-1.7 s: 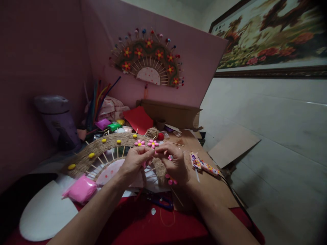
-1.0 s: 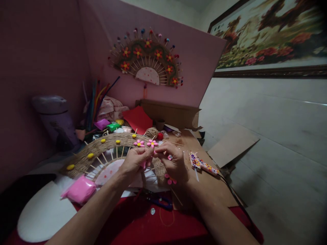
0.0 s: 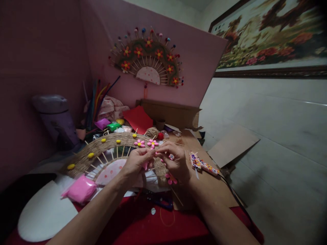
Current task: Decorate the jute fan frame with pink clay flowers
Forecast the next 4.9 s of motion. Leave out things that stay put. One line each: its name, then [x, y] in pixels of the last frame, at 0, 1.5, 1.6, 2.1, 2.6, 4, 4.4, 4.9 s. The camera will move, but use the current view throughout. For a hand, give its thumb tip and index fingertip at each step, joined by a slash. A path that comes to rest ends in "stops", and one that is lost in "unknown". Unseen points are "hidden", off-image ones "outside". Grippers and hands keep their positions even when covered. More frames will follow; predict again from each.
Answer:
right hand: [157, 154]/[157, 154] [158, 154]/[154, 151] [158, 154]/[154, 150] [160, 154]/[153, 149] [159, 153]/[154, 150] stops

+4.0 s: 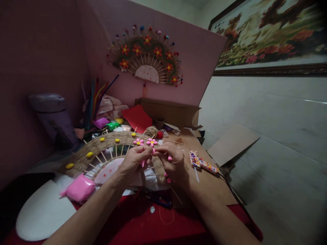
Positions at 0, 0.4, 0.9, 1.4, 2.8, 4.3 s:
small pink clay petal: [154, 150] [155, 150] [154, 150] [154, 150] [156, 143] [155, 147]
left hand: [154, 148]/[150, 157] [155, 147]/[150, 157] [155, 148]/[150, 158] [154, 145]/[154, 155] [136, 147]/[133, 149] [137, 146]/[133, 149]
right hand: [155, 153]/[154, 153] [155, 153]/[155, 152] [156, 152]/[154, 151] [156, 151]/[155, 151] [161, 148]/[156, 145] [159, 152]/[153, 150]

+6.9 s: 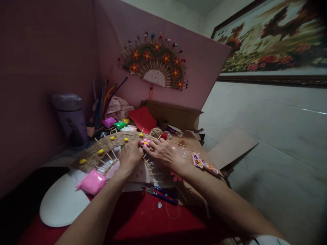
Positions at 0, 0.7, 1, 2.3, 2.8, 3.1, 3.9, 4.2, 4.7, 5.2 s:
right hand: [149, 152]/[143, 147] [150, 151]/[145, 147] [149, 151]/[143, 146] [148, 152]/[142, 149] [166, 144]/[159, 143] [185, 139]/[178, 138] [183, 142]/[178, 139] [181, 140]/[180, 145] [179, 142]/[179, 148] [184, 139]/[181, 144]

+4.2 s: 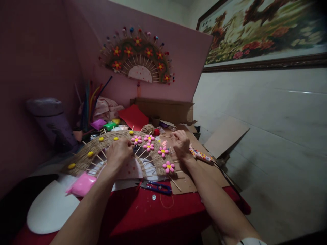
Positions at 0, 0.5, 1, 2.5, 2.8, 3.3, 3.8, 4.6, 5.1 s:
jute fan frame: [121, 137] [121, 139] [124, 140] [134, 141] stops
lump of pink clay: hidden hidden hidden hidden [150, 150] [149, 146] [150, 148] [153, 158] [150, 153]
left hand: [133, 146]/[133, 148] [131, 148]/[133, 148] [134, 147]/[137, 146] [162, 152]/[158, 161] [156, 148]/[154, 141] [155, 144]/[151, 144] [155, 146]/[152, 146] [159, 149]/[155, 151] [160, 149]/[156, 148]
right hand: [171, 133]/[171, 138] [169, 135]/[170, 142] [173, 132]/[172, 137] [181, 128]/[180, 133] [164, 137]/[163, 139] [154, 148]/[151, 146] [156, 151]/[156, 149] [159, 156]/[157, 154] [159, 155]/[155, 154]

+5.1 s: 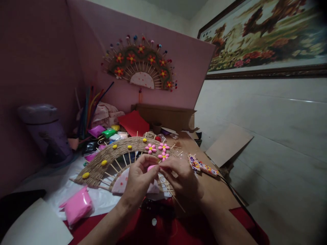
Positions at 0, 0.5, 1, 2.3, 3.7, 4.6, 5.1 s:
lump of pink clay: [152, 169] hidden hidden [153, 176] [151, 174] stops
left hand: [163, 165]/[158, 162] [153, 158]/[153, 156] [161, 161]/[158, 168] [163, 163]/[157, 173] [159, 158]/[160, 164] [161, 158]/[161, 159] [160, 158]/[161, 159]

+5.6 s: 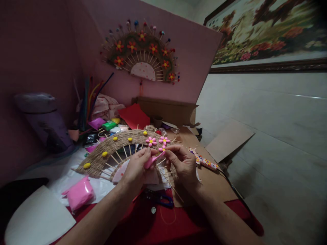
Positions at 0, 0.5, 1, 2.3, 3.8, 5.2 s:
lump of pink clay: [150, 162] [148, 160] hidden hidden [143, 167] [145, 166]
small pink clay petal: [163, 154] [161, 152] [162, 154] [163, 155] [183, 144] [177, 148]
left hand: [157, 147]/[158, 153] [164, 155]/[161, 159] [166, 156]/[164, 160] [164, 155]/[163, 157] [154, 146]/[148, 151] [157, 150]/[153, 146]
right hand: [165, 152]/[165, 152] [164, 153]/[164, 150] [162, 155]/[162, 154] [163, 155]/[164, 156] [184, 149]/[183, 143] [179, 156]/[177, 150]

